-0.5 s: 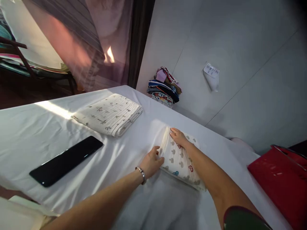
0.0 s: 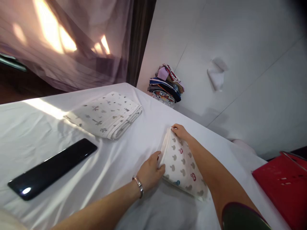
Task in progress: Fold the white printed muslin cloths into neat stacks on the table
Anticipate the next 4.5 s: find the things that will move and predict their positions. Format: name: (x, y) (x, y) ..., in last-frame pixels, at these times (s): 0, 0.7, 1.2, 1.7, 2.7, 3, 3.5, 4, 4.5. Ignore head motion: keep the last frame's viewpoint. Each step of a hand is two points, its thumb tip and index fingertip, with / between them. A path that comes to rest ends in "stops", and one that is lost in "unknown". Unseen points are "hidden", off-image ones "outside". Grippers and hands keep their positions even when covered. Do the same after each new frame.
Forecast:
white muslin cloth with mouse-head print: (182, 162) (181, 161) (184, 160) (183, 159) (204, 175) (210, 175) (211, 175) (210, 171) (208, 170)
left hand: (162, 165)/(161, 153) (162, 164)/(161, 153) (162, 162)/(161, 152) (162, 162)/(161, 152) (179, 172)/(179, 169) (176, 151)/(177, 146) (183, 148)/(181, 150) (178, 148)/(177, 150) (179, 148)/(178, 149)
right hand: (172, 129)/(170, 130) (172, 130)/(172, 126) (176, 136)/(176, 131) (192, 142)/(193, 138) (217, 167)/(215, 157) (192, 177)/(191, 161) (191, 182)/(189, 164) (190, 186)/(187, 165) unknown

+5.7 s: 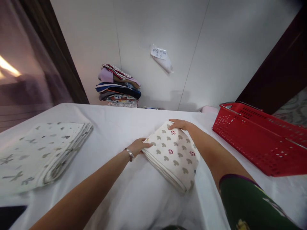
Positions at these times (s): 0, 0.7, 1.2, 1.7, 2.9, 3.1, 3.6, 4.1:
white muslin cloth with mouse-head print: (172, 153) (140, 144) (143, 146) (144, 146) (139, 148) stops
left hand: (153, 144)/(152, 141) (127, 163)/(136, 157) (134, 173)/(136, 163) (133, 167)/(137, 162) (123, 149)/(121, 153) (124, 147)/(121, 151) (123, 139)/(121, 142) (122, 131)/(120, 134)
right hand: (169, 129)/(169, 120) (166, 148)/(164, 141) (171, 158)/(166, 153) (169, 158)/(164, 152) (148, 157)/(146, 147) (147, 158)/(147, 148) unknown

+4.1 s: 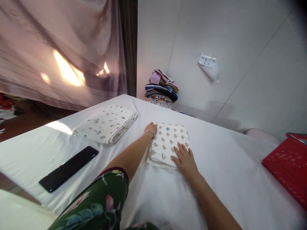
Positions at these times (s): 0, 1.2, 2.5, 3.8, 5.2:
white muslin cloth with mouse-head print: (170, 144) (169, 143) (169, 143) (169, 143) (184, 153)
left hand: (157, 125)/(155, 127) (162, 145)/(162, 138) (161, 128)/(158, 126) (164, 142)/(161, 134) (168, 154)/(161, 145)
right hand: (174, 157)/(174, 148) (173, 157)/(173, 148) (178, 132)/(180, 128) (173, 138)/(175, 132) (199, 151)/(203, 145)

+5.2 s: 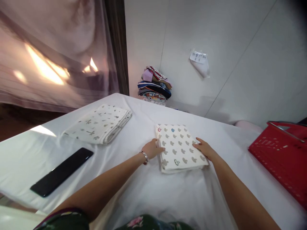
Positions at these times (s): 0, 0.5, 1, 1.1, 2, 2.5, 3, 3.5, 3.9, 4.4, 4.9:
white muslin cloth with mouse-head print: (180, 147) (180, 147) (179, 147) (179, 146) (178, 145) (178, 145) (179, 147) (179, 148) (183, 151) (186, 153) (183, 153)
left hand: (165, 149)/(158, 141) (166, 144)/(163, 134) (160, 133)/(161, 131) (156, 130)/(159, 127) (170, 138)/(171, 131) (169, 138)/(169, 131) (163, 142)/(159, 137) (167, 141)/(160, 137) unknown
right hand: (194, 144)/(197, 138) (175, 156)/(174, 146) (169, 162)/(167, 150) (166, 165)/(164, 152) (160, 179)/(157, 161) (175, 143)/(177, 136) (191, 142)/(196, 138) (192, 143)/(191, 142) (196, 148)/(196, 146) stops

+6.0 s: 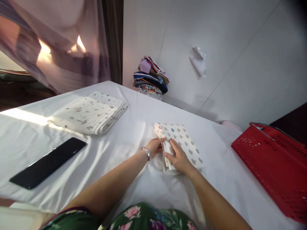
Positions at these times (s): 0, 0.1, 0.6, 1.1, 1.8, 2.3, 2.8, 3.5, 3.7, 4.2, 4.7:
white muslin cloth with mouse-head print: (178, 146) (177, 146) (176, 147) (171, 144) (166, 144) (163, 144) (163, 144) (168, 144) stops
left hand: (167, 138)/(166, 140) (164, 136)/(166, 141) (159, 131)/(163, 136) (157, 126)/(157, 128) (157, 125)/(156, 124) (157, 125)/(158, 122) (158, 125)/(159, 122) (155, 127)/(158, 124) (152, 125)/(155, 123) stops
right hand: (166, 154)/(169, 140) (165, 155)/(168, 140) (159, 158)/(162, 142) (161, 147)/(160, 141) (163, 123)/(158, 120) (161, 125)/(157, 123) (164, 124)/(159, 120) (177, 140)/(175, 135) (176, 141)/(174, 136) (167, 134)/(166, 128) (156, 137)/(155, 129)

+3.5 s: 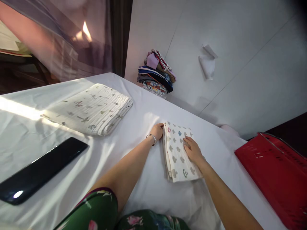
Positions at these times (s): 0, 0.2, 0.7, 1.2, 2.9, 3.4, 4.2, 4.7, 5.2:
right hand: (186, 145)/(183, 139) (184, 146)/(181, 140) (176, 139)/(174, 132) (164, 141)/(163, 131) (168, 138)/(165, 133) (165, 146)/(164, 136) (165, 147)/(163, 138) (165, 147)/(163, 138) (162, 150)/(162, 139)

